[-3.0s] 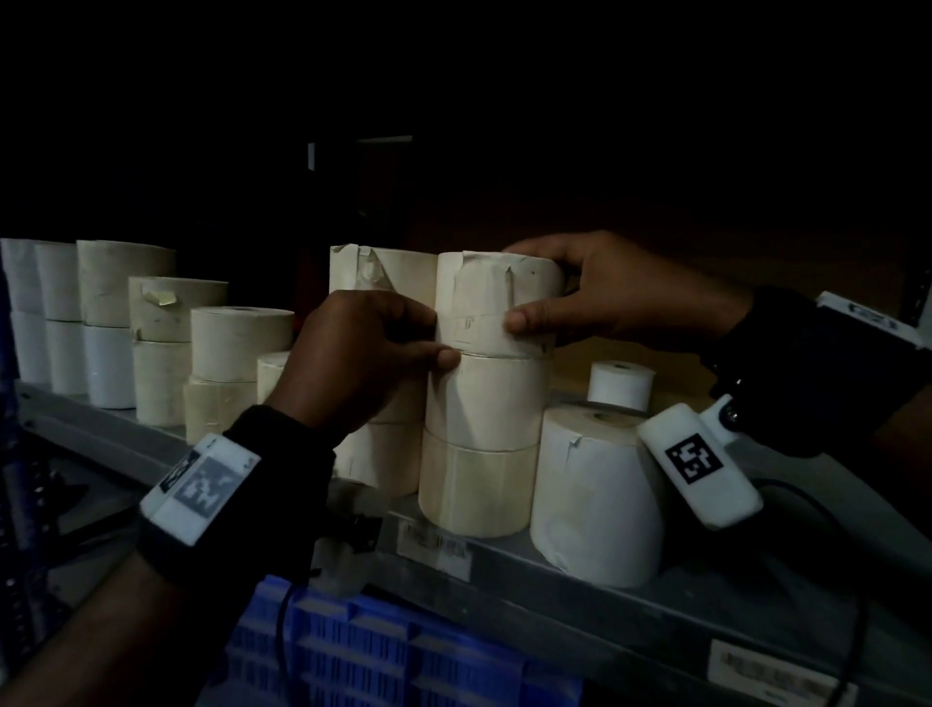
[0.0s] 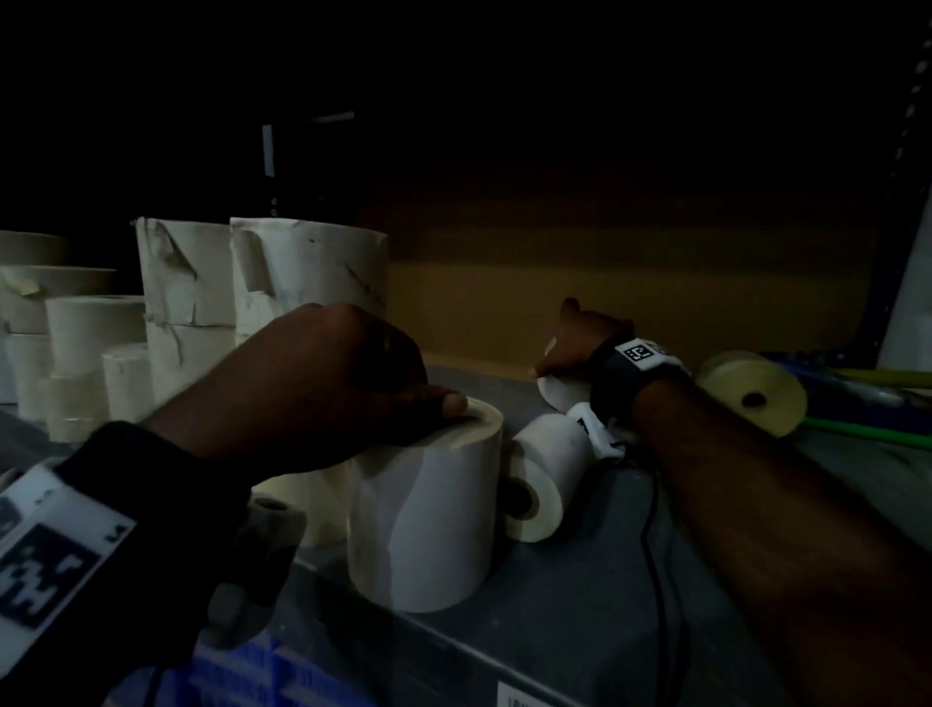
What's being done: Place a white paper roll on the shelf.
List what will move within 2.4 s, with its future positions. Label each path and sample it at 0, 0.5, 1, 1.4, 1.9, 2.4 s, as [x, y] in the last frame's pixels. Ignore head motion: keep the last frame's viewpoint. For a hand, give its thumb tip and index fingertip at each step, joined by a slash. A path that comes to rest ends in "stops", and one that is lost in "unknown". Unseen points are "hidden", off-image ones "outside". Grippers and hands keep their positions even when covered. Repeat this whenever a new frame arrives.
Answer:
smooth white paper roll: [562, 388] [556, 375] [556, 269] [317, 234] [357, 296] [401, 313]
right hand: [532, 367]/[571, 317] [552, 394]/[551, 328] [533, 258]/[529, 205] [412, 170]/[423, 138] [436, 353]/[429, 220] [474, 339]/[467, 251]

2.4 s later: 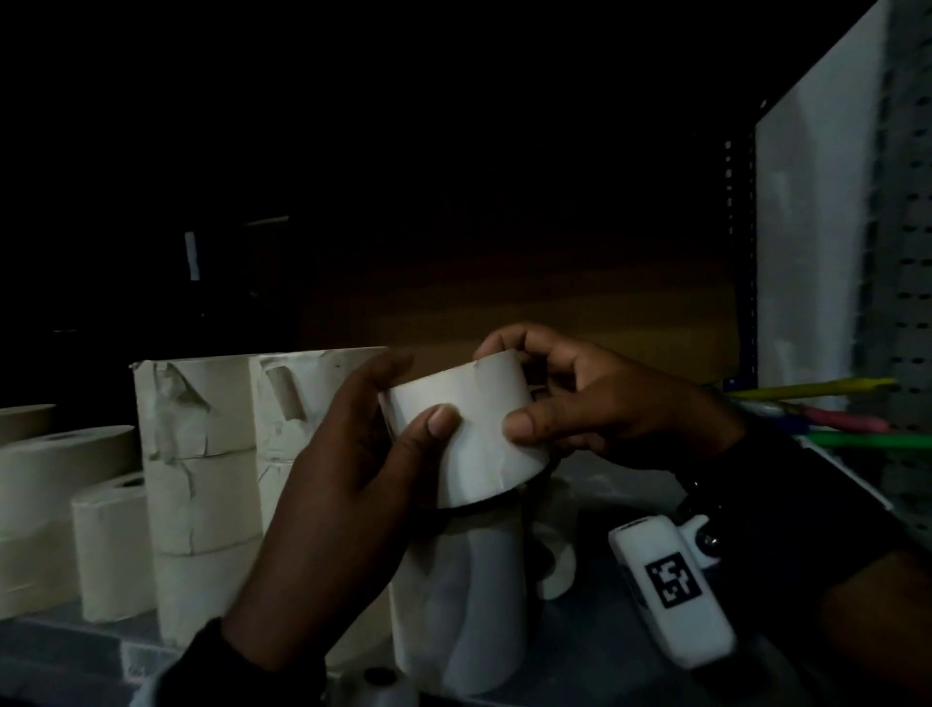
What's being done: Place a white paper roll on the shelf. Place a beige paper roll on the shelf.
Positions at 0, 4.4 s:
right hand: [504, 434]/[480, 362] [639, 409]/[646, 396]

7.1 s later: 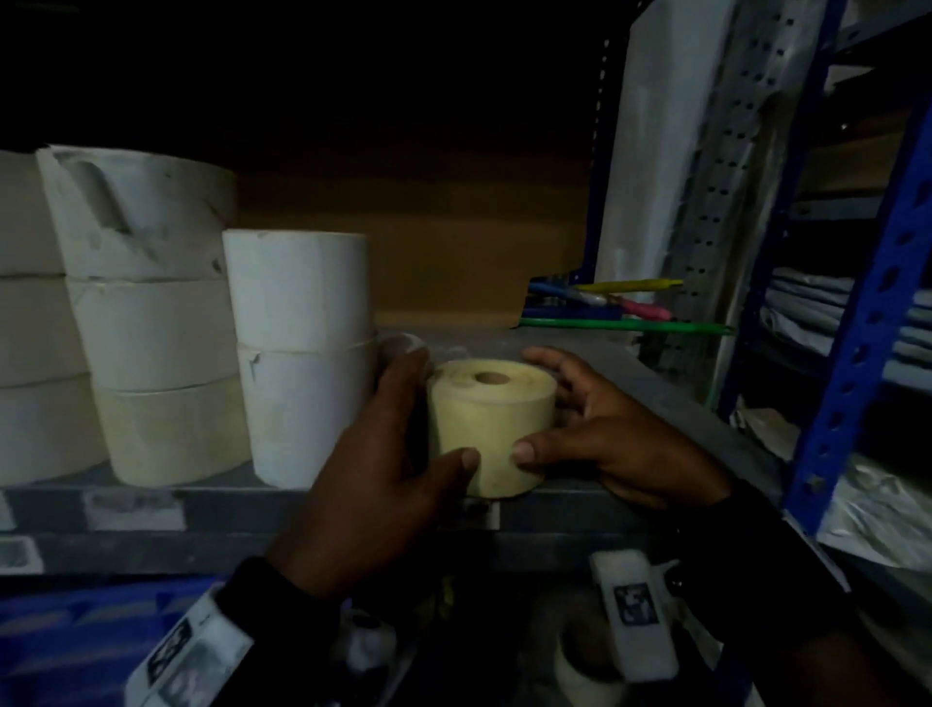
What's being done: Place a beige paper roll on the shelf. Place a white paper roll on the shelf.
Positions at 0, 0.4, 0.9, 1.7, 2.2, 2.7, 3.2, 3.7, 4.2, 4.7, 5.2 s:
yellowish beige paper roll: [492, 426] [491, 421] [507, 407] [490, 417] [475, 426] [452, 421] [467, 419] [462, 418] [456, 420] stops
narrow white paper roll: [399, 350] [399, 350] [399, 350] [399, 350] [399, 350] [399, 350] hidden hidden hidden [407, 348] [468, 361]
left hand: [484, 457]/[441, 347] [463, 459]/[426, 364] [471, 448]/[462, 401] [454, 485]/[425, 382] [410, 464]/[397, 424] [427, 453]/[391, 396] [449, 462]/[447, 384] [445, 460]/[433, 375] [416, 426]/[416, 387] [419, 443]/[419, 390] [433, 439]/[430, 373]
right hand: [522, 457]/[515, 351] [534, 438]/[527, 341] [526, 423]/[533, 342] [513, 429]/[512, 358] [488, 475]/[480, 362] [467, 462]/[457, 351] [470, 467]/[452, 346] [442, 331]/[426, 289] [427, 383]/[379, 354] [426, 377]/[387, 366] [461, 383]/[465, 371]

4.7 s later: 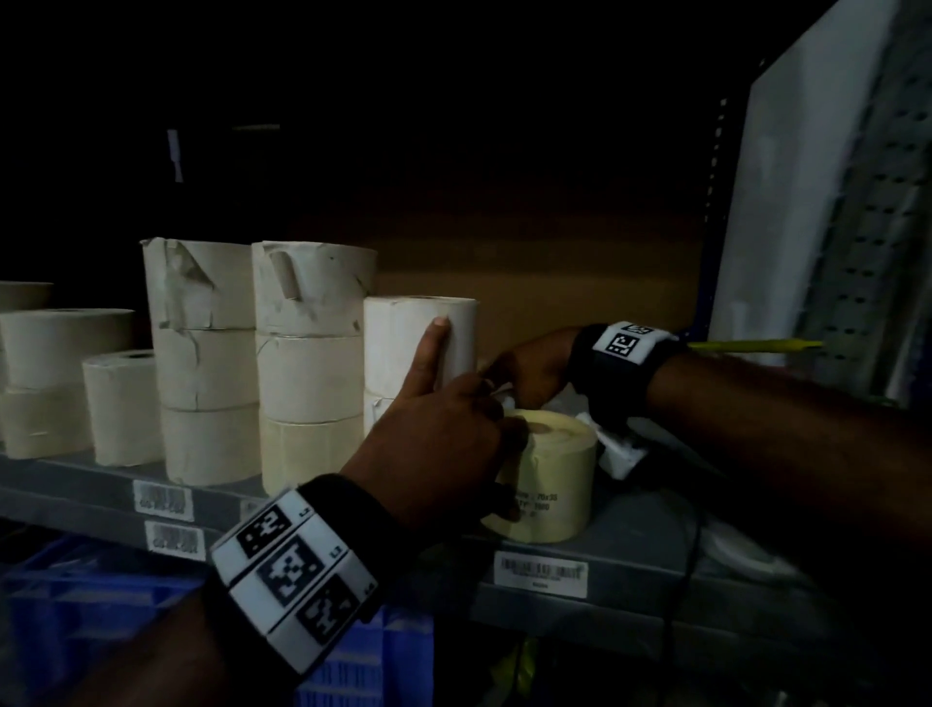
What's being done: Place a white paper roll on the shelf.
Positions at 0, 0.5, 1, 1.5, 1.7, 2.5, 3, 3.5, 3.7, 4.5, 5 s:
yellowish beige paper roll: [546, 475] [544, 477] [557, 476] [571, 479] stops
narrow white paper roll: [502, 399] [561, 417] [643, 394] [646, 471] stops
left hand: [509, 496]/[512, 443] [522, 493]/[524, 428] [564, 500]/[524, 454] [570, 519]/[574, 421] [544, 560]/[576, 422] [545, 521]/[560, 421] [530, 557]/[564, 427] [523, 557]/[564, 427] [525, 562]/[560, 432] [525, 553]/[559, 430] [526, 556]/[568, 427]
right hand: [519, 430]/[483, 415] [554, 438]/[558, 426] [616, 395]/[643, 405] [622, 481]/[640, 428] [627, 494]/[644, 427] [615, 563]/[636, 425] [612, 580]/[633, 443] [610, 592]/[626, 476] [609, 596]/[623, 476] [603, 586]/[621, 471] [600, 584]/[623, 471]

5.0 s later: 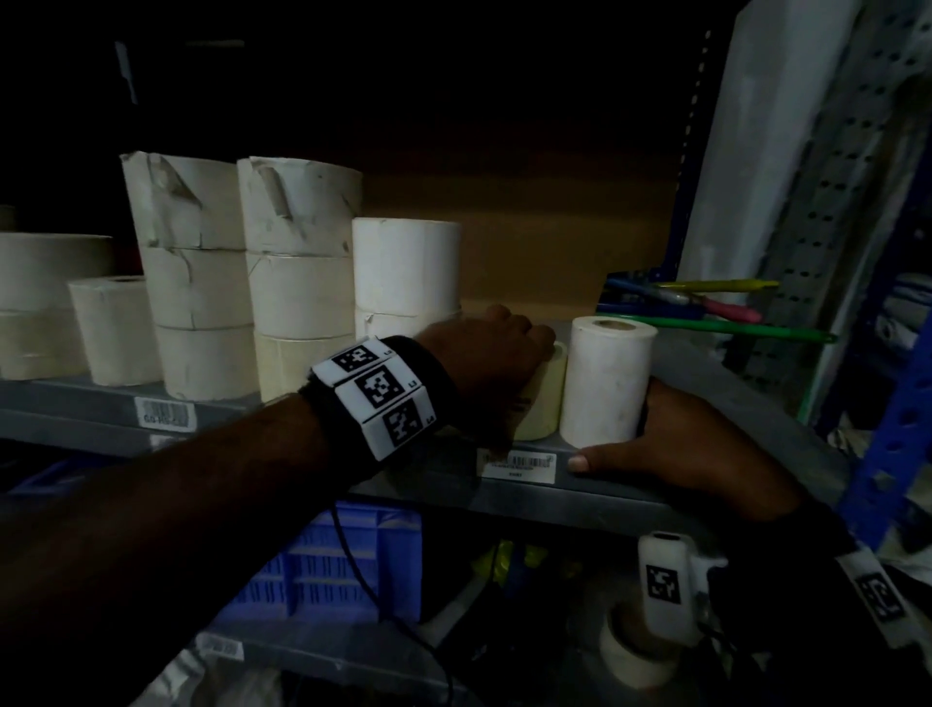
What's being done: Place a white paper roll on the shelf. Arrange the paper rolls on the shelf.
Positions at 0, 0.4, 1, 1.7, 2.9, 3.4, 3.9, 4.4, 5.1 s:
yellowish beige paper roll: [540, 391] [509, 385] [509, 385] hidden hidden hidden hidden hidden hidden
left hand: [504, 450]/[543, 343] [309, 411]/[301, 379] [284, 412]/[251, 409] [98, 328]/[116, 263] [116, 313]/[141, 288] outside [14, 376]/outside outside outside
right hand: [566, 467]/[590, 381] [587, 415]/[617, 436] [357, 419]/[404, 459] [80, 436]/[117, 390] [96, 378]/[135, 389] [21, 373]/[58, 389] outside/[20, 355] outside/[8, 370] outside

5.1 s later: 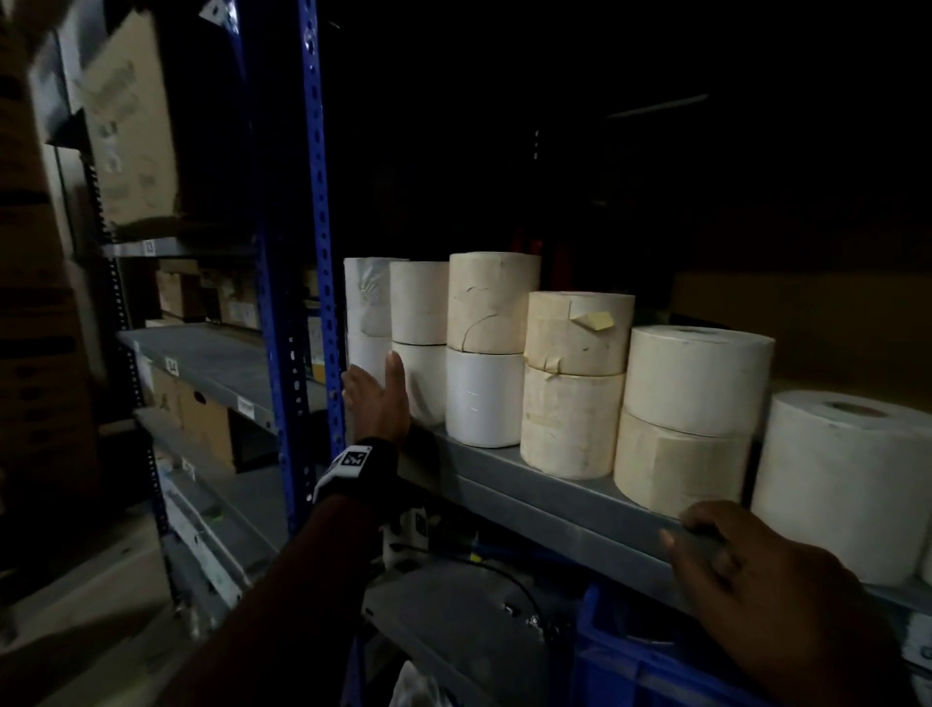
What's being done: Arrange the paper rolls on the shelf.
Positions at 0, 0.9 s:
left hand: [394, 354]/[353, 368] [773, 560]/[704, 435]
right hand: [652, 553]/[671, 541] outside

